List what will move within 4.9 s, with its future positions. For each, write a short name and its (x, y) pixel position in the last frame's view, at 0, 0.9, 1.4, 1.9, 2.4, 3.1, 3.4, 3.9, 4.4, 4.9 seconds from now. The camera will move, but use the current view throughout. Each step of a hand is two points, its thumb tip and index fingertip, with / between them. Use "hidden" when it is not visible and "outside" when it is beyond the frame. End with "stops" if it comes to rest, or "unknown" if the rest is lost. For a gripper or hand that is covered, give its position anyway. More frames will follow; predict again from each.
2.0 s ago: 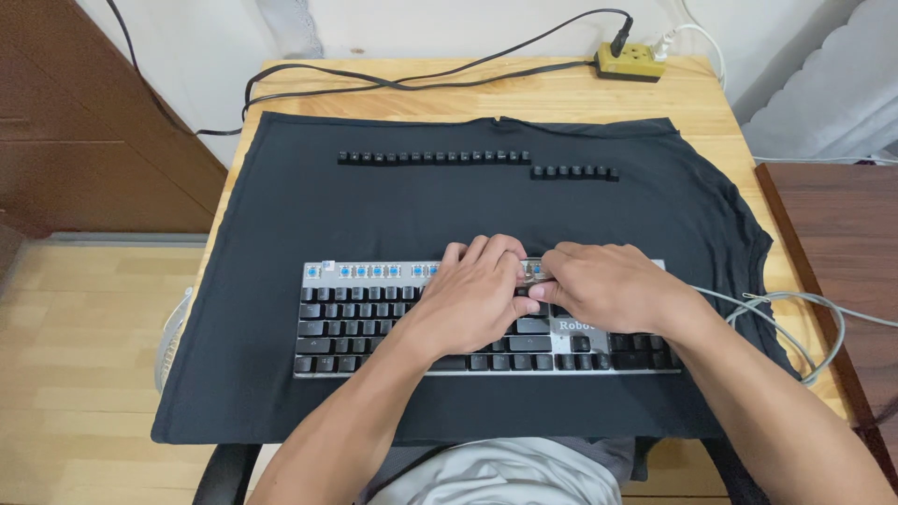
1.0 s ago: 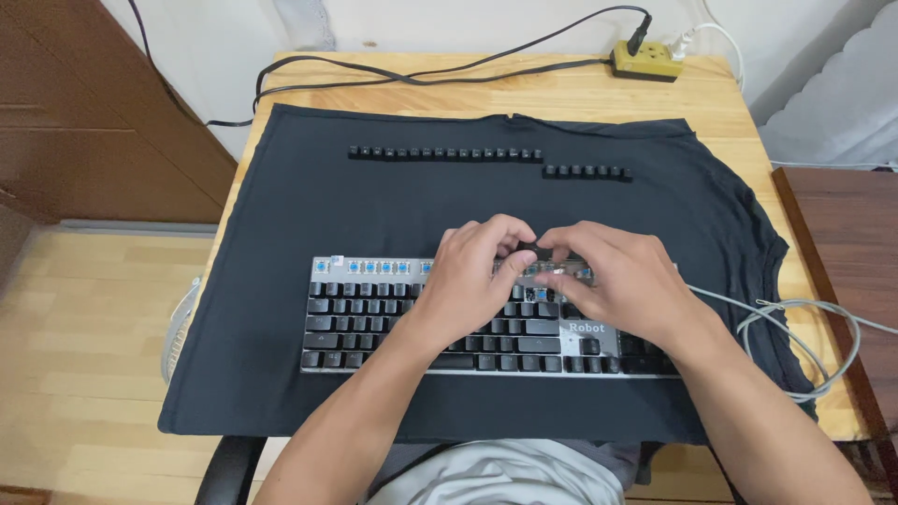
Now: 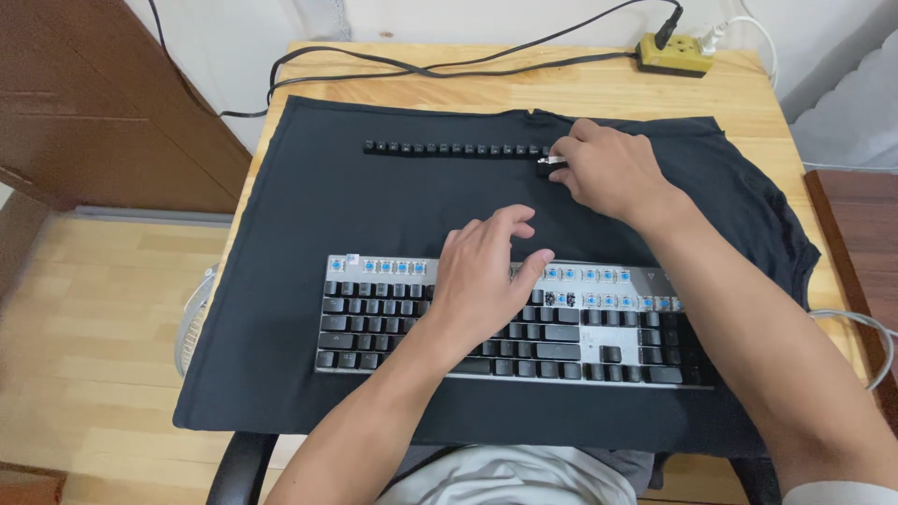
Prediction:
keycap puller: (556, 160) (639, 107) (613, 226) (591, 246) (590, 258) (556, 289) (553, 296) (570, 304) (569, 293) (564, 286)
left hand: (543, 256)/(529, 216) (569, 299)/(565, 277) (563, 299)/(559, 298) (530, 300)/(528, 288) (525, 298)/(529, 283) (521, 299)/(525, 285) (522, 300)/(524, 284) (532, 314)/(537, 279) (535, 303)/(531, 285) (530, 309)/(528, 282)
right hand: (561, 176)/(561, 155) (622, 112)/(627, 97) (607, 233)/(571, 226) (570, 256)/(558, 253) (569, 267)/(556, 268) (537, 298)/(528, 292) (539, 298)/(529, 294) (541, 294)/(536, 300) (542, 285)/(540, 290) (540, 280)/(536, 276)

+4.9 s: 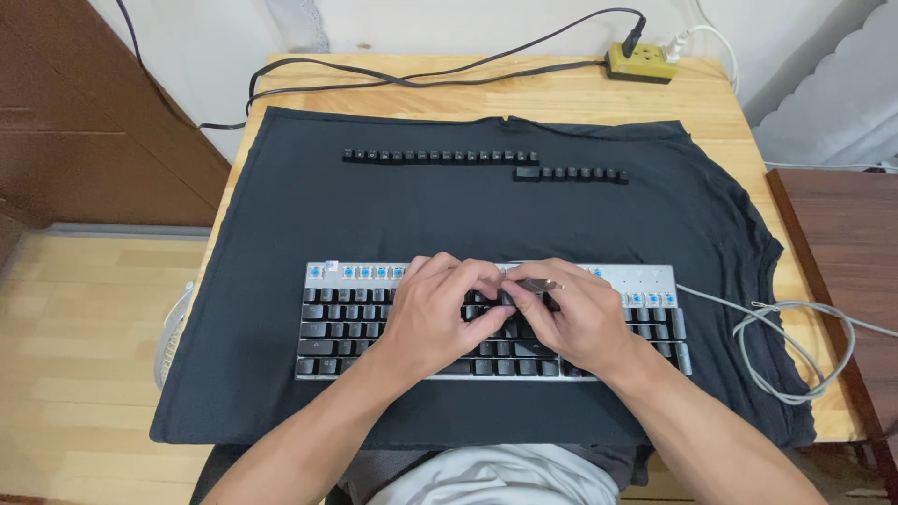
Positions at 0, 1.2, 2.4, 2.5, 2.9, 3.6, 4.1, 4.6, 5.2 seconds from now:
keycap puller: (533, 285) (542, 302) (545, 293) (544, 291) (544, 289) (556, 266) (560, 237) (546, 254) (524, 279)
small black keycap: (502, 292) (502, 282) (497, 172) (500, 172) (510, 173) stops
left hand: (502, 309)/(499, 282) (505, 293)/(502, 274) (488, 177)/(490, 169) (493, 178)/(494, 169) (501, 176)/(502, 166) (519, 268)/(522, 253) (492, 307)/(505, 293) (484, 306)/(491, 286) (480, 306)/(485, 288)
right hand: (510, 280)/(506, 276) (517, 277)/(509, 271) (524, 283)/(518, 270) (524, 284)/(518, 270) (523, 284)/(517, 270) (564, 272)/(539, 251) (534, 248)/(528, 248) (525, 266)/(519, 259) (503, 288)/(504, 285)

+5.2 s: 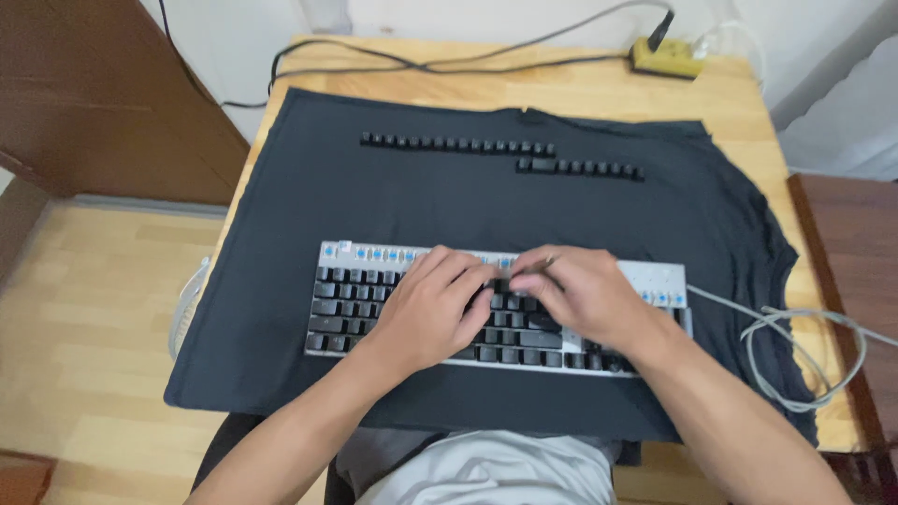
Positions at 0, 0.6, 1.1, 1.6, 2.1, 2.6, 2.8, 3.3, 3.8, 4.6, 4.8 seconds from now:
keycap puller: (533, 267) (513, 279) (516, 269) (520, 276) (538, 271) (532, 267) (528, 266) (530, 263) (548, 261) stops
small black keycap: (501, 286) (501, 286) (501, 286) (501, 286) (493, 283) (493, 282) (491, 284) (494, 277) (492, 277) (505, 159) (511, 159)
left hand: (488, 291)/(494, 274) (486, 289)/(495, 276) (491, 293)/(498, 277) (488, 292)/(498, 276) (504, 296)/(500, 269) (507, 292)/(499, 276) (507, 293)/(498, 278) (503, 286)/(497, 267) (489, 284)/(501, 269) (511, 164)/(502, 156) (508, 162)/(500, 153)
right hand: (512, 274)/(513, 272) (501, 284)/(497, 279) (504, 277)/(517, 282) (508, 277)/(507, 279) (514, 276)/(515, 275) (512, 270)/(512, 265) (507, 271)/(507, 266) (507, 268)/(509, 260) (527, 263)/(527, 254) stops

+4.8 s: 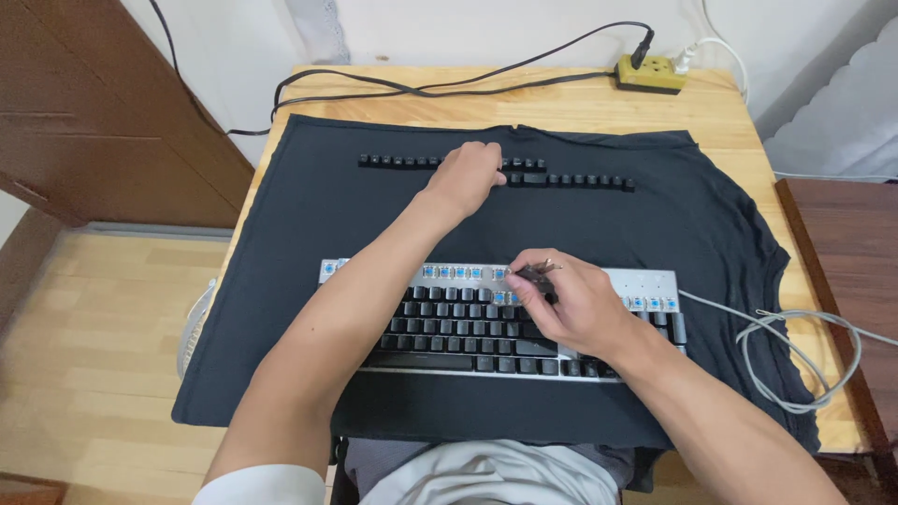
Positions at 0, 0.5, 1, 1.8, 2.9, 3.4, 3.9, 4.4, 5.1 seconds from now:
keycap puller: (533, 272) (531, 274) (515, 230) (467, 301) (487, 282) (505, 270) (500, 272) (501, 266) (511, 255)
small black keycap: (484, 295) (484, 295) (484, 295) (484, 295) (484, 295) (469, 291) (465, 287) (467, 283) (457, 204)
left hand: (499, 177)/(490, 169) (501, 184)/(501, 165) (467, 259)/(472, 253) (453, 296)/(460, 286) (457, 291)/(464, 280) (475, 301)/(467, 270) (478, 295)/(466, 280) (473, 290)/(466, 272) (464, 210)/(461, 197)
right hand: (516, 277)/(514, 268) (511, 275)/(509, 266) (495, 242)/(502, 254) (462, 300)/(460, 300) (476, 283)/(467, 282) (477, 276)/(475, 273) (476, 275)/(474, 273) (480, 271)/(480, 264) (493, 260)/(489, 251)

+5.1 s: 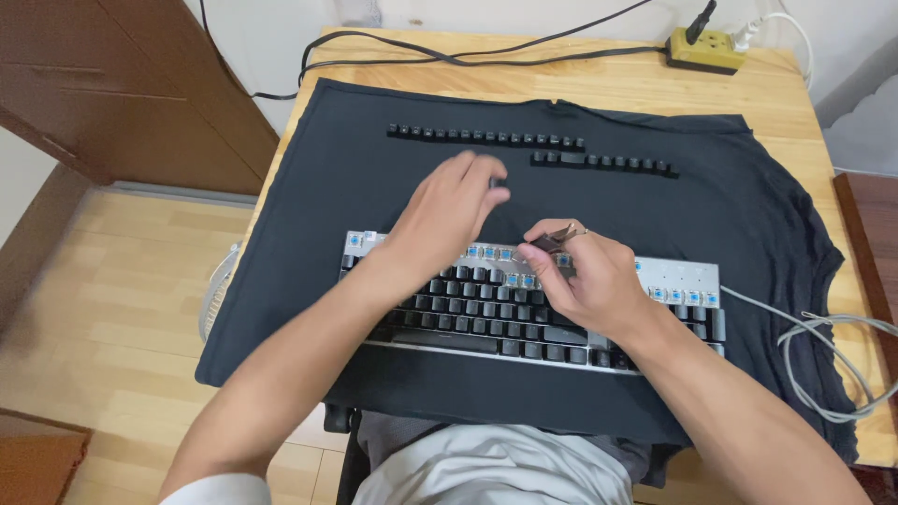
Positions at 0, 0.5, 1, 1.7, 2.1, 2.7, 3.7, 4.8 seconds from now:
keycap puller: (551, 240) (552, 245) (548, 245) (539, 206) (543, 223) (534, 236) (498, 268) (528, 255)
small black keycap: (495, 182) (531, 156) (530, 156) (522, 155) stops
left hand: (502, 189)/(501, 175) (526, 161)/(522, 147) (527, 163)/(524, 147) (517, 310)/(515, 288) (493, 297)/(503, 270) (483, 289)/(485, 263) stops
right hand: (532, 244)/(528, 234) (529, 247)/(535, 248) (529, 250)/(527, 244) (517, 215)/(508, 216) (519, 229)/(511, 239) (512, 244)/(504, 249) (485, 274)/(489, 277) (503, 254)/(494, 257)

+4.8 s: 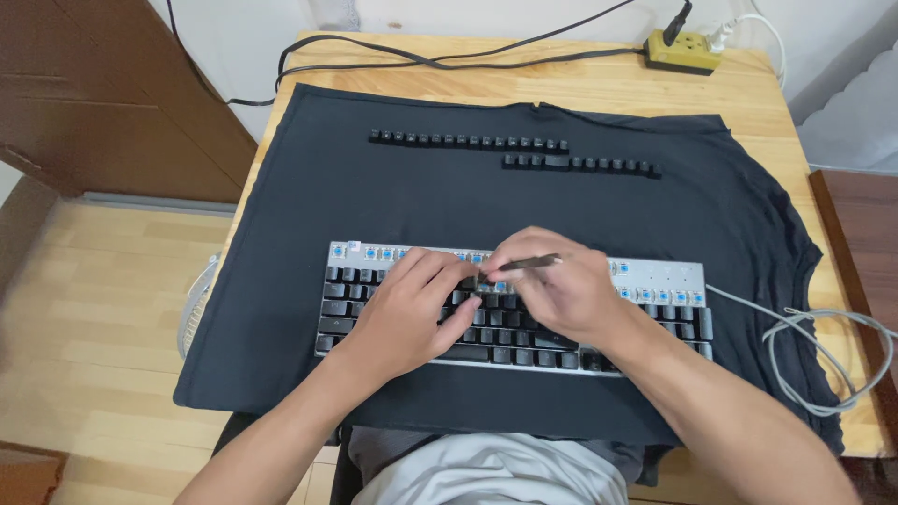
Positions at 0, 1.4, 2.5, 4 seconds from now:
keycap puller: (519, 264) (509, 261) (525, 261) (532, 210)
small black keycap: (481, 282) (472, 277) (488, 162) (498, 158)
left hand: (475, 299)/(477, 270) (490, 282)/(482, 266) (489, 171)/(477, 160) (458, 256)/(470, 248)
right hand: (494, 263)/(484, 267) (488, 264)/(483, 262) (498, 255)/(493, 250) (513, 221)/(504, 218)

